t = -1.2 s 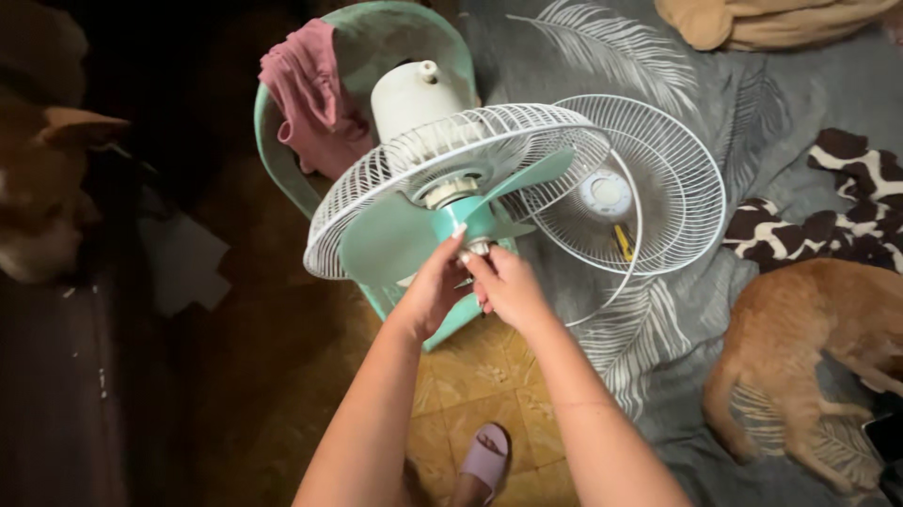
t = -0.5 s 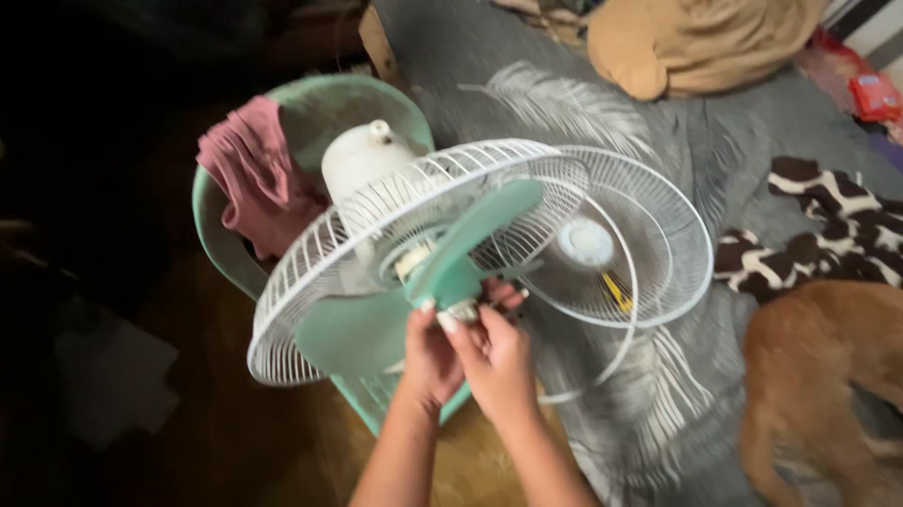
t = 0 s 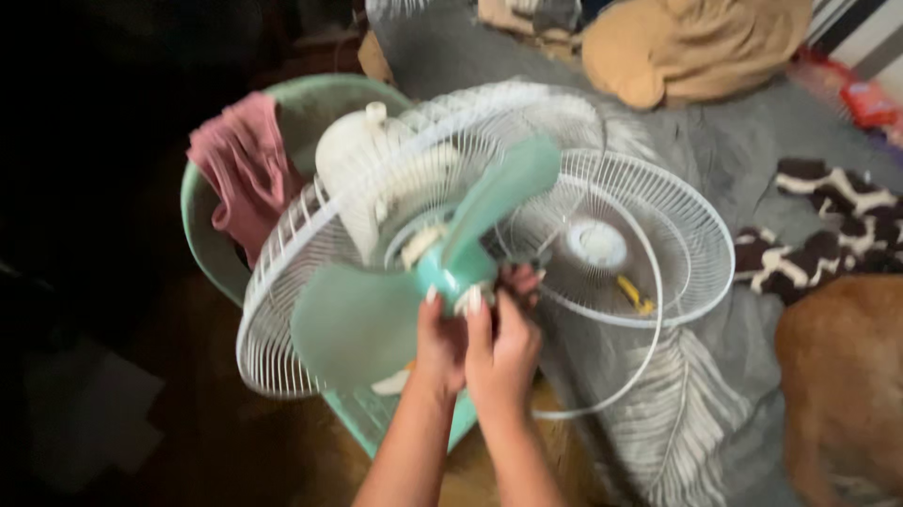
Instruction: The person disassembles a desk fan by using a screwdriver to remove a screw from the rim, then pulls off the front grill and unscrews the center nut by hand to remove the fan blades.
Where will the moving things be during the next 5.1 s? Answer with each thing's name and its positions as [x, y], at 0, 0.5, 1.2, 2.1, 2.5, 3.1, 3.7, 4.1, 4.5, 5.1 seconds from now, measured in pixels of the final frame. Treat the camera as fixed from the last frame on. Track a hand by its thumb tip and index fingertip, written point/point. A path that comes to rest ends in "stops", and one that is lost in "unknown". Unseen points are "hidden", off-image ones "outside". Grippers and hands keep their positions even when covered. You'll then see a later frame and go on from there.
white desk fan with green blades: [427, 251] [431, 230] [434, 236] [433, 232] [427, 225] [429, 226] [439, 227] stops
white center nut: [476, 299] [485, 281] [488, 290] [493, 280] [490, 277] [490, 271] [489, 269] [496, 263] [499, 271] [502, 269]
left hand: [432, 293]/[508, 273] [441, 257]/[513, 260] [452, 263]/[512, 256] [461, 257]/[501, 259] [459, 248]/[504, 252] [451, 252]/[499, 247] [465, 256]/[505, 257] [465, 245]/[505, 253] [465, 256]/[503, 257] [475, 254]/[514, 257]
right hand: [476, 307]/[481, 296] [467, 293]/[490, 291] [494, 282]/[496, 273] [488, 272]/[501, 285] [468, 288]/[513, 281] [468, 284]/[510, 274] [500, 262]/[494, 271] [498, 270]/[495, 270] [483, 279]/[508, 280] [511, 254]/[511, 279]

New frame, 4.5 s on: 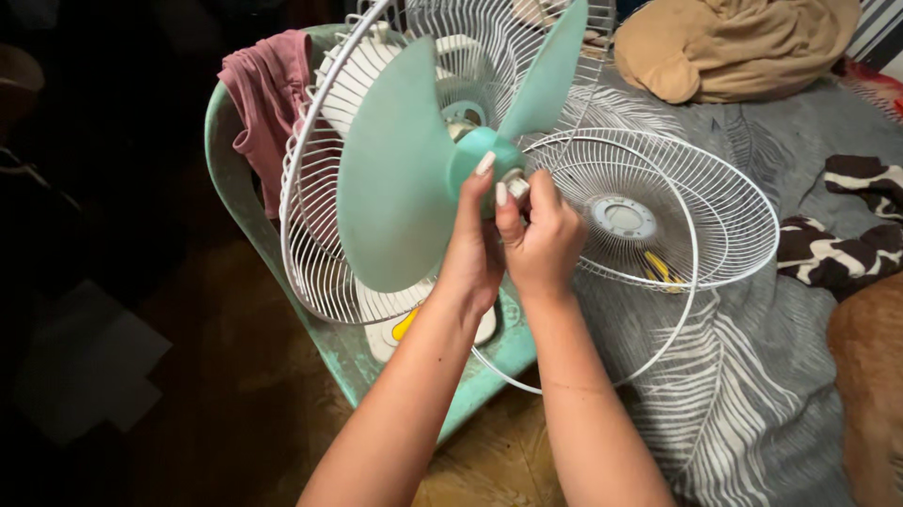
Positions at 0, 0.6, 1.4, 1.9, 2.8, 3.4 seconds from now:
white desk fan with green blades: [451, 148] [456, 151] [449, 143] [456, 131] [451, 125] [452, 124]
left hand: [481, 170]/[519, 181] [490, 175]/[530, 189] [481, 173]/[520, 184] [487, 158]/[527, 182] [477, 156]/[519, 160] [479, 156]/[525, 163]
right hand: [499, 188]/[524, 203] [527, 170]/[526, 205] [523, 166]/[523, 198] [539, 162]/[528, 200] [502, 190]/[532, 188] [501, 190]/[531, 184]

